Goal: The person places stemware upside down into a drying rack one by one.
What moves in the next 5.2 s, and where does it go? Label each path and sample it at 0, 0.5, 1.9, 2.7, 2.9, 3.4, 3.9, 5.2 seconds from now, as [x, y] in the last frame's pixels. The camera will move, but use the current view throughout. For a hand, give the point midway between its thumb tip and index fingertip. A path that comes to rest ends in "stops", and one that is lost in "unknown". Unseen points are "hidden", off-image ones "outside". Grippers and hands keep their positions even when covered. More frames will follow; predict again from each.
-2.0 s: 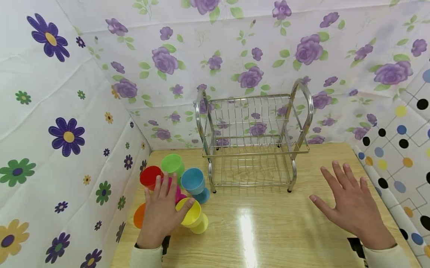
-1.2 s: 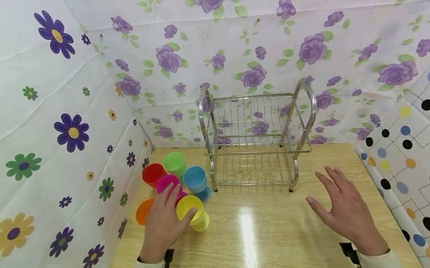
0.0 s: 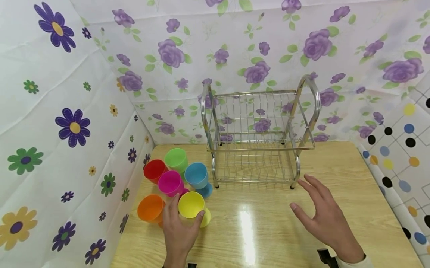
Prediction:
yellow plastic goblet: [193, 208] [194, 208] [212, 204] [233, 205] [237, 206] [244, 209] [246, 203] [248, 193]
left hand: [190, 200] [188, 202] [209, 200] [231, 203] [235, 204] [245, 207] [247, 204] [240, 192]
right hand: [289, 192] [284, 193] [270, 194] [267, 197] [264, 200] [260, 206] [261, 205] [270, 197]

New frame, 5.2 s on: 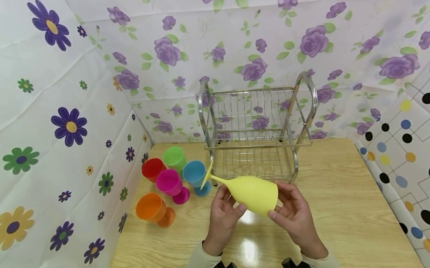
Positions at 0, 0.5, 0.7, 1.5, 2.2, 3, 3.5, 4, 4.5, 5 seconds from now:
yellow plastic goblet: [246, 191] [246, 188] [244, 185] [249, 146] [266, 116] [283, 110] [286, 114] stops
left hand: [238, 190] [240, 186] [238, 182] [244, 145] [261, 117] [279, 111] [281, 116] [281, 115] [266, 115] [229, 157]
right hand: [268, 194] [269, 191] [274, 184] [290, 163] [291, 159] stops

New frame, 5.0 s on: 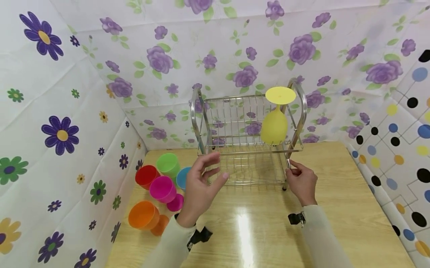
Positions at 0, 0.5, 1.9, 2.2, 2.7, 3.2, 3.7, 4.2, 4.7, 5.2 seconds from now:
orange plastic goblet: [147, 217] [147, 217] [147, 217] [147, 217] [151, 216] [151, 212] [151, 206] [163, 203] [180, 198] [201, 199]
left hand: [221, 162] [180, 185] [130, 216] [135, 215] [144, 216] [145, 215] [146, 211] [160, 206] [180, 199] [201, 198]
right hand: [284, 163] [283, 163] [283, 163] [283, 163] [284, 163] [284, 162] [284, 163] [281, 167] [274, 174] [263, 184]

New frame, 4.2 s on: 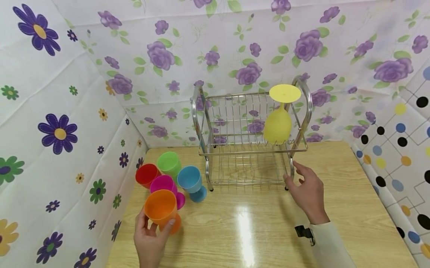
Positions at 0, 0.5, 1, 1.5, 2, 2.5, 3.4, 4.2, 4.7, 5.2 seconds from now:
orange plastic goblet: [163, 210] [183, 203] [205, 202] [229, 208] [239, 217] [242, 216] [245, 201] [241, 206] [233, 191] [228, 161]
left hand: [160, 206] [181, 200] [203, 199] [225, 205] [239, 213] [242, 214] [226, 212] [234, 203] [228, 189] [225, 161]
right hand: [284, 167] [277, 175] [266, 185] [250, 202] [242, 216] [246, 216] [262, 197] [261, 198] [266, 192] [271, 182]

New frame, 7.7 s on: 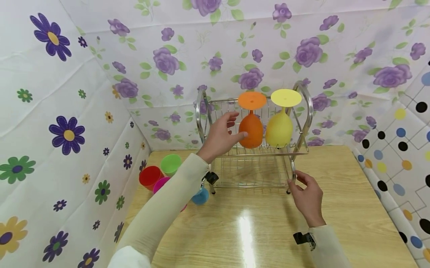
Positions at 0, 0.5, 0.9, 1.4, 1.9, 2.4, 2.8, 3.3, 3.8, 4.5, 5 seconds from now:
pink plastic goblet: [161, 185] [161, 185] [161, 185] [161, 185] [161, 185] [161, 185] [161, 185] [161, 200] [162, 199] [148, 214] [147, 224]
left hand: [241, 124] [222, 132] [206, 148] [189, 172] [168, 186] [159, 194] [163, 196] [164, 194] [165, 192] [165, 195] [176, 194]

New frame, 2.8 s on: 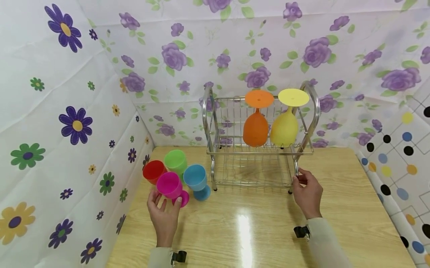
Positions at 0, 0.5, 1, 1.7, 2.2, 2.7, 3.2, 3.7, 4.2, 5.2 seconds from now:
pink plastic goblet: [171, 188] [173, 189] [174, 188] [172, 193] [179, 196] [195, 192] [211, 191] [227, 197] [236, 208] [246, 202]
left hand: [166, 191] [167, 189] [168, 187] [169, 190] [180, 189] [197, 189] [212, 188] [228, 194] [243, 204] [243, 200]
right hand: [292, 171] [292, 171] [292, 171] [292, 171] [293, 172] [289, 176] [283, 180] [270, 192] [258, 204] [261, 200]

